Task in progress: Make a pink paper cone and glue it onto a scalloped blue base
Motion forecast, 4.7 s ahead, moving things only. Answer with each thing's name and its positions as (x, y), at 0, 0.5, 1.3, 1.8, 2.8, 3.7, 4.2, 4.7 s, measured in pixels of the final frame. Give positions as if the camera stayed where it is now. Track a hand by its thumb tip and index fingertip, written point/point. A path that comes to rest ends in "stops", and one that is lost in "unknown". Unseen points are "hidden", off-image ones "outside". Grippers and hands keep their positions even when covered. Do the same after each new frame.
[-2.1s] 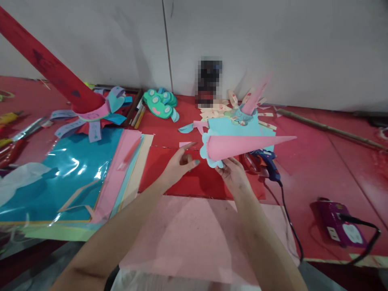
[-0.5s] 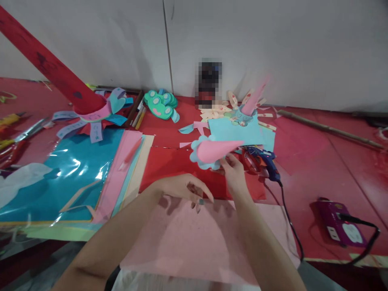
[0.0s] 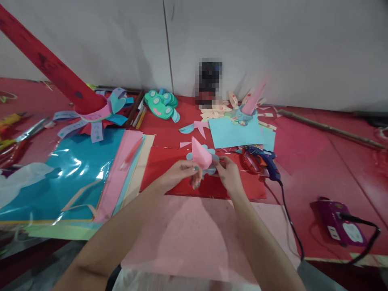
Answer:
blue hot glue gun: (266, 159) (266, 159) (266, 159) (266, 159) (265, 156) (257, 148) (238, 160) (233, 164)
left hand: (200, 168)/(201, 178) (201, 162)/(194, 145) (199, 164)/(196, 144) (199, 165)/(198, 143) (199, 164)/(197, 168) (203, 161)/(204, 138) (196, 168)/(193, 167) (199, 171)/(195, 170)
right hand: (212, 158)/(213, 161) (213, 156)/(216, 162) (214, 158)/(214, 159) (217, 166)/(208, 154) (266, 159)/(269, 165) (259, 157)/(263, 153) (228, 169)/(243, 161) (227, 173)/(240, 166)

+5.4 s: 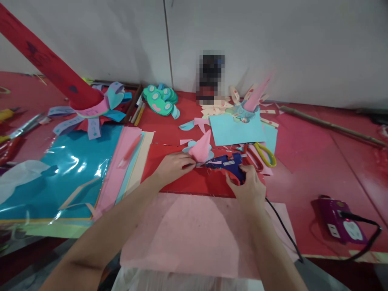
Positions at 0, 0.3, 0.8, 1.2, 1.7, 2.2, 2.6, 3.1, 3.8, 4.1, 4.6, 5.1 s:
blue hot glue gun: (229, 164) (228, 164) (227, 165) (228, 164) (233, 165) (245, 163) (246, 163) (248, 163) (251, 162) (250, 162) (251, 161) (260, 160)
left hand: (194, 164)/(194, 167) (194, 164)/(195, 167) (195, 163)/(194, 166) (194, 164)/(193, 166) (196, 164)/(194, 166) (197, 169)/(195, 169) (199, 172)/(200, 167) (196, 171)/(199, 168) (195, 163)/(194, 165) (197, 168)/(198, 169) (200, 168)/(200, 170) (215, 212)/(212, 221)
right hand: (229, 173)/(237, 168) (230, 174)/(235, 169) (232, 174)/(235, 169) (233, 174)/(236, 170) (230, 174)/(242, 171) (236, 174)/(253, 171) (237, 174)/(254, 171) (239, 173)/(254, 171) (240, 173)/(256, 171) (240, 173)/(255, 171) (240, 172)/(255, 170) (249, 171)/(261, 169)

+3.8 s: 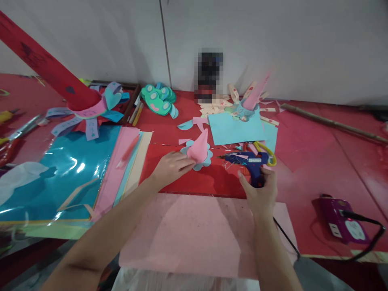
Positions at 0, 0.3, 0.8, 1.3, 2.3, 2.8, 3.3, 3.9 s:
blue hot glue gun: (250, 162) (249, 161) (250, 161) (259, 159) (259, 159) (256, 159) (250, 160) (247, 159)
left hand: (194, 163)/(193, 165) (196, 168)/(197, 169) (198, 168)/(198, 170) (213, 212)/(210, 222) (205, 129)/(198, 127) (203, 139)/(203, 113) (193, 174)/(193, 170) (184, 169)/(194, 169)
right hand: (239, 172)/(255, 170) (239, 172)/(255, 170) (239, 172)/(254, 169) (249, 170)/(260, 168) (249, 169)/(262, 168) (247, 169)/(258, 168) (243, 170)/(255, 167) (240, 171)/(252, 167)

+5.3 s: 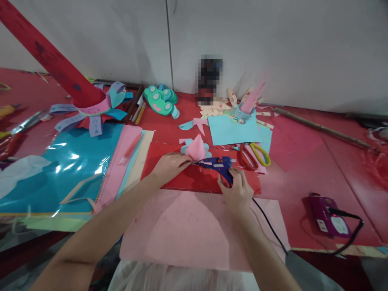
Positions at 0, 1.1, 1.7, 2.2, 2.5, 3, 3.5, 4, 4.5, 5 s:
blue hot glue gun: (219, 165) (221, 165) (243, 159) (253, 151) (251, 149) (255, 153) stops
left hand: (189, 161)/(189, 162) (190, 161)/(189, 163) (190, 159)/(190, 159) (199, 163)/(196, 133) (197, 165)/(193, 138) (197, 163)/(194, 139) (195, 162)/(196, 142) (195, 163)/(195, 142) (196, 164)/(195, 142) (197, 161)/(193, 136)
right hand: (224, 174)/(226, 169) (225, 175)/(228, 169) (236, 170)/(246, 167) (248, 157)/(256, 156) (246, 147)/(246, 150) (225, 156)/(224, 159) (208, 174)/(205, 179) (210, 173)/(204, 177) (214, 172)/(213, 178) (223, 160)/(217, 163)

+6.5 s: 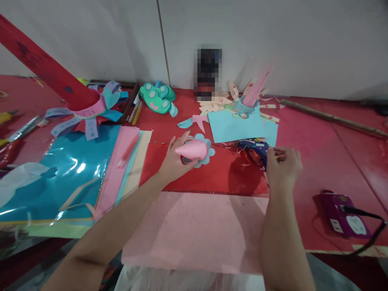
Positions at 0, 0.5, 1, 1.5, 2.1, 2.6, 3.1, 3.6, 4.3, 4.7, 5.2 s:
blue hot glue gun: (258, 150) (260, 148) (259, 148) (256, 142) (247, 145) (249, 145) (248, 146) (234, 160) (224, 162) (224, 162) (228, 162)
left hand: (199, 159)/(194, 139) (200, 158)/(195, 134) (203, 157)/(196, 132) (197, 158)/(188, 135) (200, 165)/(192, 136) (198, 172)/(197, 170) (186, 165)/(193, 168) (190, 161)/(191, 163) stops
right hand: (271, 146)/(270, 151) (259, 151)/(266, 154) (257, 152)/(261, 153) (261, 146)/(260, 151) (239, 154)/(254, 150) (242, 154)/(254, 152) (241, 155)/(253, 152) (232, 171)/(242, 164) (229, 172)/(231, 164) (229, 173)/(230, 166) (232, 171)/(236, 165)

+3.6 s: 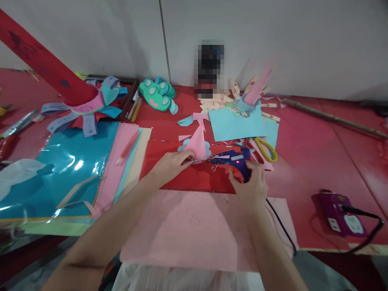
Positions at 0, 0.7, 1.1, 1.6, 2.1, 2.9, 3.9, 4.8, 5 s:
blue hot glue gun: (235, 158) (225, 161) (225, 161) (229, 160) (229, 161) (264, 153) (281, 140) (274, 149) (274, 149)
left hand: (190, 159)/(191, 161) (190, 159)/(192, 161) (190, 159)/(191, 161) (190, 160)/(190, 162) (190, 160)/(191, 161) (190, 154)/(188, 156) (194, 154)/(189, 133) (198, 160)/(192, 137) (198, 161)/(192, 137)
right hand: (232, 169)/(243, 163) (229, 171)/(232, 163) (230, 171)/(231, 165) (233, 170)/(237, 163) (233, 170)/(236, 165) (255, 159)/(267, 158) (274, 147)/(293, 139) (208, 156)/(205, 158) (207, 157)/(205, 158)

